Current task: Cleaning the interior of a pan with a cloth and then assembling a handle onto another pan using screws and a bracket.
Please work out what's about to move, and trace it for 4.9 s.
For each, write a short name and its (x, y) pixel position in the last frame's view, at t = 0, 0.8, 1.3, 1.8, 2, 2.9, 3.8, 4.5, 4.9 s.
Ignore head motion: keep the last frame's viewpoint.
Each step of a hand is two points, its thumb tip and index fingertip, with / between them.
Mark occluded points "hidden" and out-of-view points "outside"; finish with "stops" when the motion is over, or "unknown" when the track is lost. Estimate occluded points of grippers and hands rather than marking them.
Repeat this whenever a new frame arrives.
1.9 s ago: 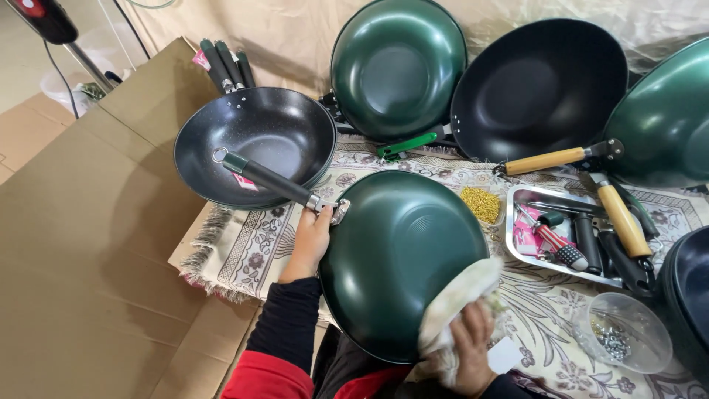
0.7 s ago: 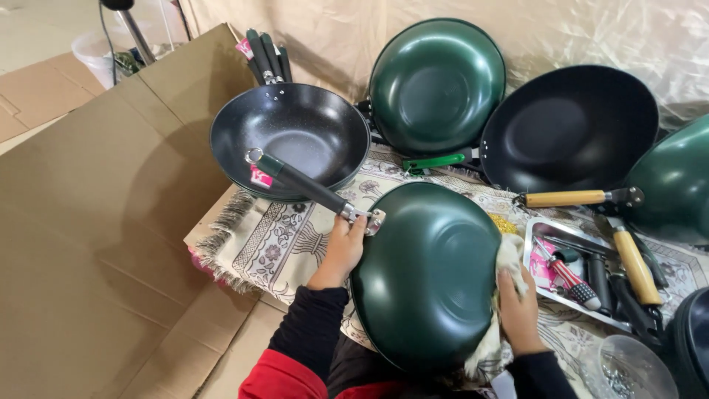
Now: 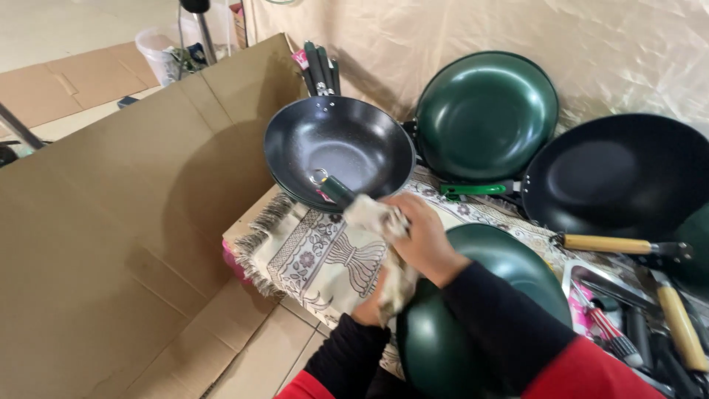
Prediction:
green wok with dark handle and pink tag: (476, 310) (477, 299) (490, 291) (489, 303) (500, 292) (510, 299) (503, 303) (497, 315) (490, 311)
off-white cloth: (385, 238) (375, 222) (351, 206) (371, 224) (346, 199) (357, 191) (367, 204) (410, 251) (478, 307)
left hand: (421, 252)/(418, 249) (420, 269)/(424, 257) (432, 263)/(435, 256) (430, 273)/(437, 252) (427, 260)/(435, 245) (424, 275)/(433, 256) (425, 273)/(416, 254) (379, 280)/(396, 276) (408, 258)/(404, 256)
right hand: (383, 228)/(381, 202) (380, 240)/(388, 215) (355, 214)/(367, 201) (374, 234)/(382, 215) (346, 211)/(355, 188) (351, 205)/(362, 185) (361, 210)/(371, 196) (401, 252)/(413, 234) (440, 370)/(426, 329)

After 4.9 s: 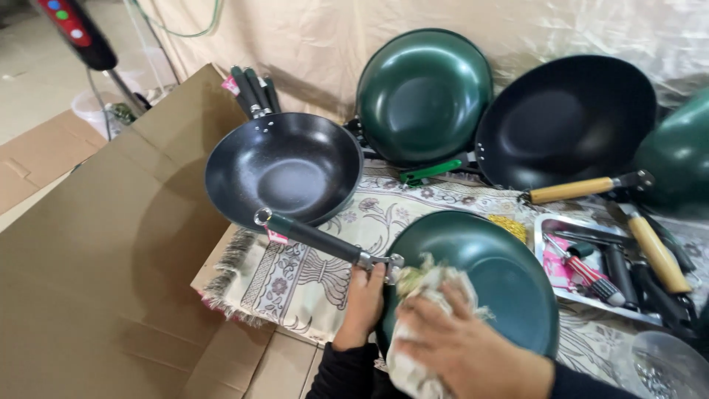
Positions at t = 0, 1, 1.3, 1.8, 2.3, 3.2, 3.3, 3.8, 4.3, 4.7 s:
green wok with dark handle and pink tag: (471, 297) (457, 319) (460, 311) (447, 323) (444, 317) (429, 318) (433, 320) (451, 321) (486, 334) (508, 296)
off-white cloth: (430, 316) (591, 351) (627, 370) (547, 253) (602, 345) (683, 368) (667, 365) (676, 398) stops
left hand: (378, 264)/(376, 262) (369, 268)/(366, 265) (367, 267)/(364, 266) (361, 276)/(354, 267) (355, 271)/(349, 267) (339, 276)/(332, 281) (342, 276)/(335, 281) (348, 272)/(345, 261) (379, 264)/(368, 250) (381, 230)/(370, 230)
right hand: (415, 384)/(395, 344) (538, 362)/(544, 326) outside/(447, 393) (460, 249)/(453, 230) (529, 330)/(538, 304) (561, 369)/(553, 346) (552, 373)/(549, 355) outside/(520, 382) outside/(576, 367) (592, 340)/(599, 305)

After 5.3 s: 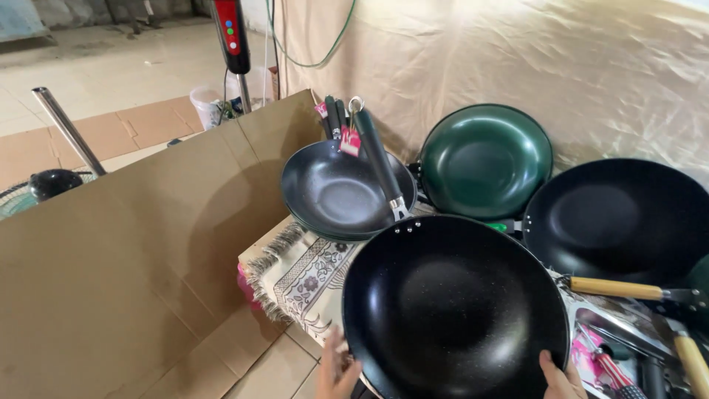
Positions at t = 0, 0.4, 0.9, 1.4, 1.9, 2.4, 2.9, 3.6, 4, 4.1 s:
green wok with dark handle and pink tag: (454, 310) (419, 280) (380, 208) (367, 190) (364, 196) (354, 199) (345, 189) stops
left hand: (360, 359)/(331, 323) (324, 328)/(306, 302) (293, 236)/(290, 217) (295, 198)/(284, 179) (300, 196)/(288, 183) (299, 200)/(286, 188) (324, 244)/(308, 234) outside outside outside
right hand: (541, 354)/(549, 341) (493, 322)/(501, 294) (437, 232)/(459, 206) (416, 210)/(436, 189) (412, 215)/(427, 198) (403, 212)/(419, 201) (402, 285)/(407, 268) outside outside outside

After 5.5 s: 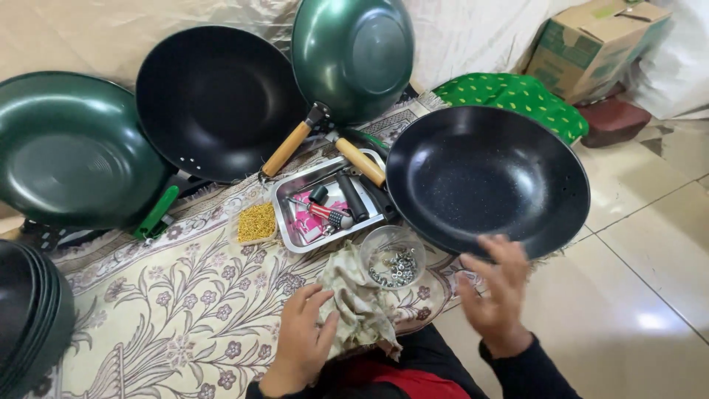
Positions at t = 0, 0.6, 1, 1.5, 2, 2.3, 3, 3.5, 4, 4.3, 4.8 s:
green wok without handle: (487, 181) (491, 186) (490, 188) (482, 185) (341, 258) (265, 310) (194, 349) (208, 336) (212, 336) (218, 324) (180, 278)
left hand: (334, 313)/(332, 293) (414, 207)/(395, 186) (405, 210)/(400, 185) (390, 220)/(376, 173) (273, 323)/(241, 281) (221, 391)/(175, 375) outside outside (143, 302)/(118, 284) (135, 298)/(117, 286) (59, 302)/(47, 301)
right hand: (459, 275)/(466, 262) (548, 229)/(573, 213) (553, 242)/(573, 217) (559, 244)/(578, 212) (455, 289)/(479, 244) (376, 320)/(398, 270) (291, 335)/(300, 287) (301, 324)/(314, 279) (291, 326)/(295, 319) (306, 325)/(306, 315) (286, 266)/(289, 243)

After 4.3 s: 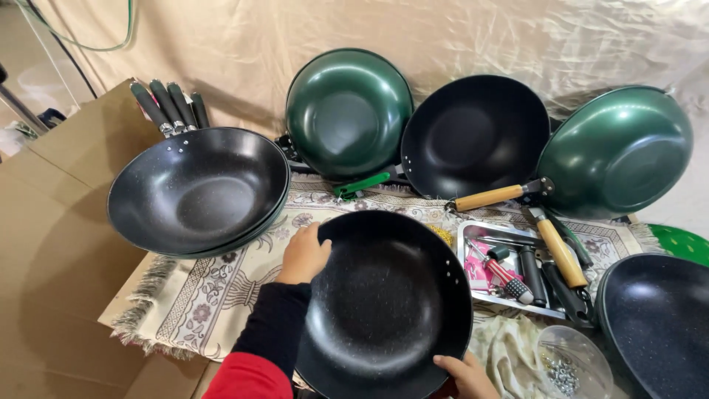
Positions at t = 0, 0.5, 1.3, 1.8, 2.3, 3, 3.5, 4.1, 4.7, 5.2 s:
off-white cloth: (507, 352) (507, 352) (507, 352) (507, 352) (507, 352) (507, 352) (507, 352) (505, 353) (511, 375) (507, 367)
green wok without handle: (379, 305) (379, 253) (348, 328) (351, 323) (350, 298) (339, 297) stops
left hand: (328, 240)/(317, 222) (295, 211)/(287, 205) (289, 390)/(277, 343) outside/(361, 383) (343, 376)/(369, 359) (345, 387)/(360, 367) outside/(419, 390) outside/(512, 366) (505, 396)/(507, 366) (500, 387)/(504, 362)
right hand: (436, 357)/(433, 347) (452, 297)/(458, 278) (425, 339)/(433, 301) (428, 340)/(431, 312) (424, 353)/(424, 310) (416, 361)/(417, 330) (446, 372)/(448, 355) outside/(503, 391) (554, 383)/(551, 371) (522, 361)/(520, 349)

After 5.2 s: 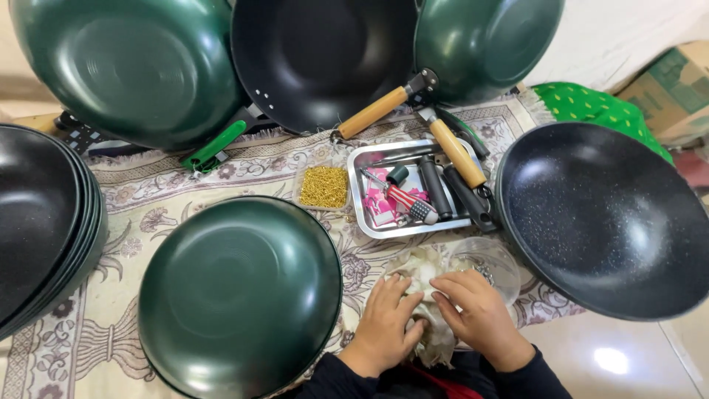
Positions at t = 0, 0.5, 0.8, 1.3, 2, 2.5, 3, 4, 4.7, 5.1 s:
metal handle bracket: hidden hidden hidden hidden hidden hidden (415, 215) (377, 363) (399, 317) (396, 317)
left hand: (423, 321)/(422, 294) (421, 315)/(417, 291) (418, 311)/(416, 287) (413, 311)/(412, 292) (411, 310)/(412, 293) (415, 294)/(407, 262) (405, 276)/(397, 246) (362, 365)/(365, 344) outside/(288, 391) (257, 386)/(276, 368)
right hand: (435, 295)/(432, 283) (428, 259)/(421, 244) (435, 201)/(428, 194) (421, 195)/(412, 192) (428, 199)/(415, 197) (406, 219)/(405, 221) (413, 223)/(400, 205) (388, 386)/(384, 369) (398, 327)/(405, 326) (396, 326)/(403, 323)

